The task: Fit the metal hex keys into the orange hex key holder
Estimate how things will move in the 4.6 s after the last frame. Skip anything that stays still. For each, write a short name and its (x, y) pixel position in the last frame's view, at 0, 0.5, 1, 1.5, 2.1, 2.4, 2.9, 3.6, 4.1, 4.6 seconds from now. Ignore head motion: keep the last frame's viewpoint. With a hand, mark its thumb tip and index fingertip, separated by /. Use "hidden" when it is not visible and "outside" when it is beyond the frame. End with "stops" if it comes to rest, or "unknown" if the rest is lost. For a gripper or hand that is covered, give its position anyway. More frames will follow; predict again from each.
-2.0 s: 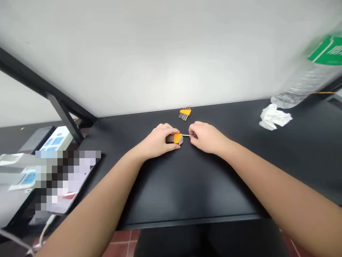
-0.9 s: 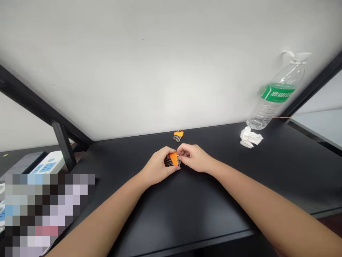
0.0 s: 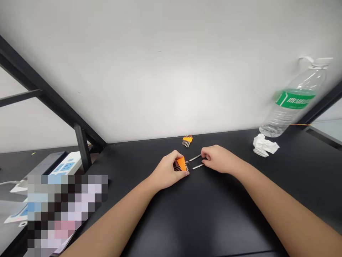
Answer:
medium metal hex key: hidden hidden hidden hidden (187, 165) (188, 165) (194, 161) hidden hidden hidden
left hand: (188, 173)/(183, 163) (189, 172)/(184, 162) (187, 173)/(183, 164) (185, 172)/(183, 162) (184, 171)/(185, 161) (184, 172)/(185, 165) (181, 169)/(183, 160) (185, 173)/(187, 163) stops
right hand: (207, 160)/(205, 161) (205, 157)/(198, 157) (198, 163)/(194, 161) (201, 163)/(197, 160) (190, 168)/(187, 169) (192, 167)/(188, 167) (199, 163)/(196, 158) (192, 171)/(190, 171) (201, 162)/(199, 161) (199, 162)/(193, 161)

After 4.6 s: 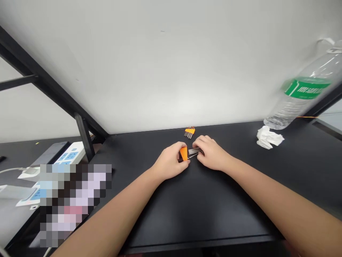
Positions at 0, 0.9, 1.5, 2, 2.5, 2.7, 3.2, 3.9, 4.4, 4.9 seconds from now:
orange hex key holder: (184, 153) (186, 155) (184, 154) (182, 153) (182, 151) (182, 152) (183, 153) (182, 152) (183, 151) (180, 147)
left hand: (187, 162)/(188, 151) (193, 164)/(190, 153) (189, 160)/(186, 151) (186, 159)/(184, 149) (187, 158)/(185, 148) (187, 158)/(186, 149) (188, 159)/(186, 149) (188, 159)/(186, 149) (189, 158)/(186, 148) (186, 154)/(183, 143)
right hand: (201, 153)/(195, 151) (192, 162)/(193, 161) (199, 154)/(195, 154) (202, 157)/(201, 162) (200, 153)/(195, 153) (200, 152)/(194, 152) (201, 154)/(193, 155) (201, 152)/(196, 156) (201, 153)/(200, 156) (199, 155)/(200, 159)

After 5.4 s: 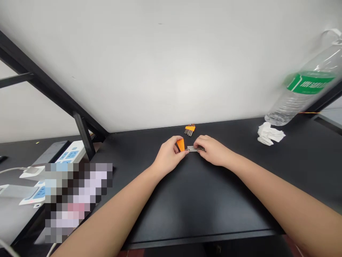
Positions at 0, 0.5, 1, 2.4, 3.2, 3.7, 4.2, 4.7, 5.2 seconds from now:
orange hex key holder: (181, 145) (183, 147) (179, 144) (181, 146) (187, 150) (183, 146) stops
largest metal hex key: hidden hidden hidden (200, 142) (192, 144) (185, 139) (182, 138) hidden hidden
large metal hex key: hidden hidden hidden hidden hidden (197, 147) (193, 140) (192, 143) hidden
left hand: (187, 152)/(184, 141) (187, 154)/(186, 142) (185, 151)/(182, 140) (187, 152)/(184, 141) (193, 159)/(191, 145) (189, 153)/(185, 139) (188, 151)/(184, 138) (191, 156)/(189, 142) (188, 150)/(190, 134)
right hand: (201, 149)/(197, 151) (197, 151)/(192, 154) (199, 150)/(197, 150) (208, 142)/(205, 141) (199, 145)/(191, 148) (205, 146)/(204, 147) (202, 140)/(198, 142) (202, 142)/(195, 146) (205, 146)/(199, 144)

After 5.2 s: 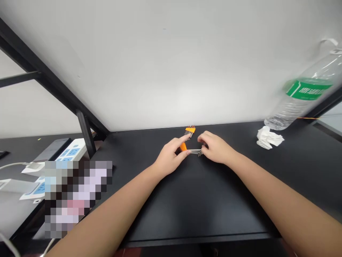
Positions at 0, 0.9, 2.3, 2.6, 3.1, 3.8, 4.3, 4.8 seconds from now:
medium metal hex key: hidden (194, 151) (195, 150) (203, 149) (190, 146) (190, 147) (189, 150) hidden
left hand: (188, 151)/(190, 135) (189, 154)/(186, 135) (190, 155)/(193, 146) (189, 153)/(190, 148) (187, 153)/(188, 145) (187, 154)/(188, 140) (190, 156)/(192, 143) (190, 153)/(194, 148)
right hand: (205, 147)/(200, 145) (204, 147)/(198, 148) (204, 150)/(202, 152) (211, 150)/(210, 151) (199, 144)/(194, 148) (200, 146)/(193, 151) (196, 155)/(192, 157) (202, 151)/(201, 153)

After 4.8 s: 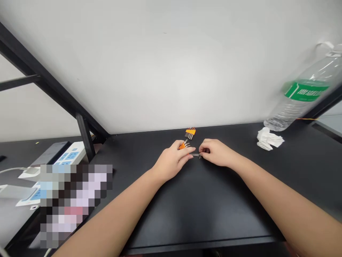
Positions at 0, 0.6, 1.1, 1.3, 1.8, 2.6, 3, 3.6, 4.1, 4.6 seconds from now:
orange hex key holder: (183, 148) (185, 150) (184, 151) (184, 150) (184, 151) (185, 155) (186, 157) (186, 157) (187, 155) (188, 154)
small metal hex key: (197, 154) (204, 150) (193, 151) (193, 151) (193, 151) (192, 153) (193, 156) (192, 156) hidden hidden
left hand: (190, 156)/(194, 150) (190, 154)/(192, 148) (190, 157)/(189, 139) (190, 158)/(189, 140) (189, 158)/(188, 140) (190, 161)/(192, 144) (191, 163)/(193, 147) (191, 162)/(193, 146) (193, 162)/(194, 144) (193, 160)/(195, 155)
right hand: (203, 153)/(201, 155) (212, 155)/(213, 157) (203, 152)/(199, 157) (202, 152)/(198, 156) (202, 151)/(198, 157) (203, 154)/(197, 158) (204, 154)/(197, 159) (201, 155)/(195, 160) (196, 158)/(189, 161) (204, 151)/(203, 155)

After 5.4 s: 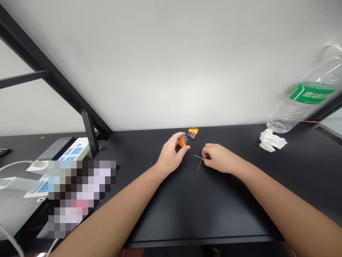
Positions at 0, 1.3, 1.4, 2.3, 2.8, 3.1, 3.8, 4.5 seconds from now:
orange hex key holder: (182, 143) (186, 146) (186, 146) (191, 153) (185, 145) (186, 144) (184, 144) (191, 151)
thin metal hex key: (198, 156) (200, 153) (197, 149) (195, 153) hidden hidden hidden hidden
thinnest metal hex key: (200, 164) (200, 164) (200, 164) (200, 164) (198, 170) (200, 168) (197, 156) (196, 155)
left hand: (187, 146)/(185, 135) (192, 152)/(190, 136) (192, 153)/(190, 136) (196, 159)/(196, 146) (192, 154)/(197, 150) (192, 153)/(198, 148) (191, 152)/(195, 149) (196, 159)/(197, 143)
right hand: (207, 159)/(207, 162) (208, 157)/(208, 158) (206, 153)/(206, 156) (200, 157)/(196, 160) (203, 169)/(201, 169) (207, 168)/(208, 172) (204, 160)/(205, 161) (200, 156)/(202, 160)

